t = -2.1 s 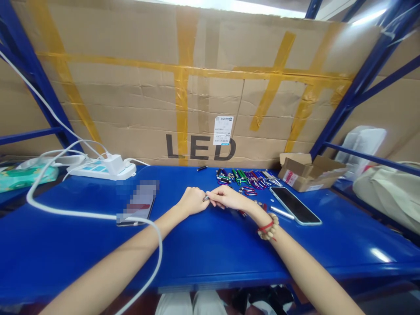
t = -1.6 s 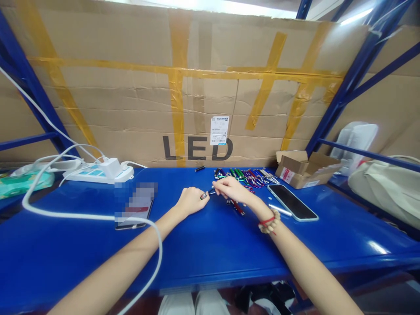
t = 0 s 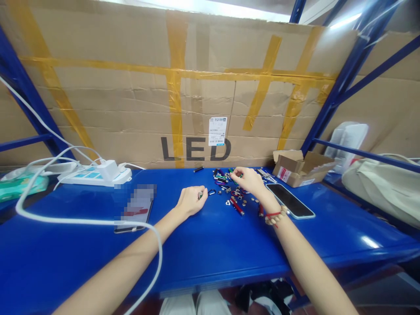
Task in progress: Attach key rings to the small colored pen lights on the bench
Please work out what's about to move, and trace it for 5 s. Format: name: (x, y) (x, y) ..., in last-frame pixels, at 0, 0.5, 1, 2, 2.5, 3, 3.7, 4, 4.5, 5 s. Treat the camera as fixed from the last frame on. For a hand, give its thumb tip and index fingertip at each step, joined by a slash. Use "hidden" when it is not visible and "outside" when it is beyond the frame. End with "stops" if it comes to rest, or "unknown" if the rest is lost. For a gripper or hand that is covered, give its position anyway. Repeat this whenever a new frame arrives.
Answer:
small silver button battery: hidden hidden hidden (222, 222) (220, 216) (210, 201) (205, 191) (202, 195) hidden hidden
left hand: (206, 189)/(203, 200) (205, 181)/(200, 200) (204, 190)/(203, 200) (203, 189)/(200, 203) (204, 186)/(194, 199) (201, 186)/(197, 200) (204, 190)/(203, 203) (203, 195)/(204, 204) stops
right hand: (232, 174)/(233, 178) (225, 170)/(224, 171) (205, 188)/(206, 191) (215, 207)/(217, 205) (219, 220)/(218, 214) (211, 204)/(208, 199) (206, 190)/(203, 182) (203, 195)/(202, 189) (204, 196)/(199, 195) (202, 197)/(203, 197)

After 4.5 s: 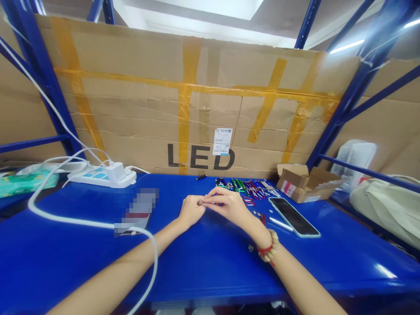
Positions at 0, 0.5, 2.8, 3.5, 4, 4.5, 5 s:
small silver button battery: (251, 249) (251, 249) (251, 249) hidden hidden (213, 195) (208, 196)
left hand: (202, 205)/(207, 209) (202, 206)/(201, 211) (209, 199)/(197, 205) (211, 199)/(197, 205) (211, 200)/(199, 207) (212, 203)/(201, 211) (207, 201)/(202, 211)
right hand: (205, 205)/(200, 203) (202, 205)/(204, 205) (248, 246)/(241, 230) unknown

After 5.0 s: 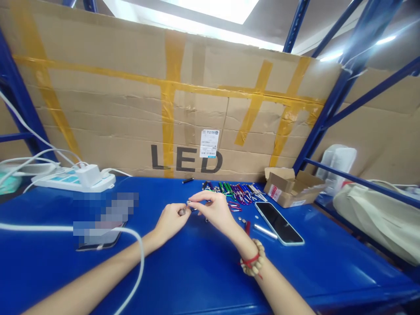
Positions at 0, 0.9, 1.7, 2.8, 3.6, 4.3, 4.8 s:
green pen light: (182, 212) (189, 220) (188, 221) (181, 209) (187, 215) (188, 216) (189, 219)
silver end cap with key ring: hidden hidden hidden (222, 215) (192, 211) (189, 212) (190, 217)
left hand: (188, 208)/(182, 219) (187, 219)/(189, 224) (188, 220)/(190, 229) (191, 203)/(179, 215) (192, 213)/(183, 222) (192, 216)/(185, 227) (193, 217)/(189, 228)
right hand: (189, 203)/(188, 203) (188, 219)/(192, 226) (189, 219)/(195, 234) (225, 218)/(225, 217) (194, 211)/(195, 210) (189, 210)/(189, 209) (189, 217)/(192, 218)

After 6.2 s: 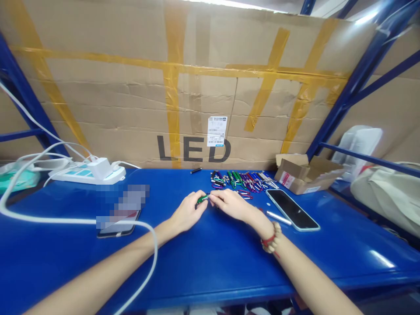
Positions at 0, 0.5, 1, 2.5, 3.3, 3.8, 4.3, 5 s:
left hand: (206, 200)/(208, 204) (207, 201)/(212, 198) (207, 203)/(213, 202) (207, 198)/(207, 194) (207, 198)/(206, 195) (208, 198)/(207, 194) (206, 196)/(209, 193) (206, 196)/(210, 193)
right hand: (210, 197)/(214, 207) (211, 199)/(217, 208) (209, 200)/(217, 212) (238, 191)/(237, 191) (236, 202)/(238, 203) (237, 196)/(238, 196) (219, 186)/(221, 182) (210, 193)/(209, 193)

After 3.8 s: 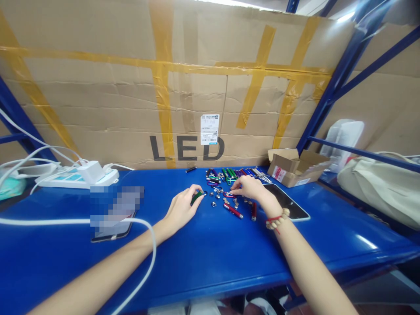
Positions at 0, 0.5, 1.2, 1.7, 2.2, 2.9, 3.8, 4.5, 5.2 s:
green pen light: (196, 198) (199, 192) (200, 192) (205, 198) (203, 196) (202, 198) (198, 191) (199, 196) (201, 201)
left hand: (203, 195)/(202, 192) (201, 193)/(204, 191) (200, 194)/(205, 191) (203, 200)/(210, 197) (203, 198)/(208, 197) (203, 200)/(210, 188) (199, 192)/(205, 189) (202, 196)/(203, 197) (206, 201)/(205, 203)
right hand: (231, 192)/(233, 192) (213, 183)/(216, 180) (204, 190)/(203, 191) (208, 198)/(212, 206) (205, 193)/(211, 205) (203, 192)/(211, 206) (207, 182)/(209, 192) (206, 193)/(209, 194) (208, 200)/(212, 202)

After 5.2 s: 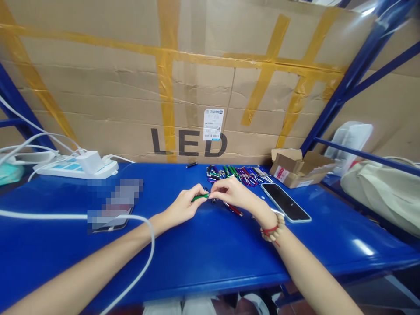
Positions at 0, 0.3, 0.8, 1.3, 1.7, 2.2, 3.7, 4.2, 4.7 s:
green pen light: (201, 197) (199, 196) (198, 194) (192, 188) (191, 188) (192, 188) (204, 197) (197, 189) (186, 184)
left hand: (205, 197)/(204, 199) (204, 197)/(203, 199) (202, 195)/(203, 197) (199, 186)/(200, 183) (197, 185)/(197, 181) (198, 185)/(199, 180) (204, 197)/(209, 201) (201, 191)/(205, 187) (192, 185)/(191, 181)
right hand: (208, 196)/(212, 198) (205, 194)/(210, 204) (203, 189)/(210, 207) (230, 169)/(235, 184) (230, 188)/(239, 199) (222, 187)/(222, 188) (204, 195)/(212, 211) (214, 179)/(216, 195) (233, 175)/(237, 187)

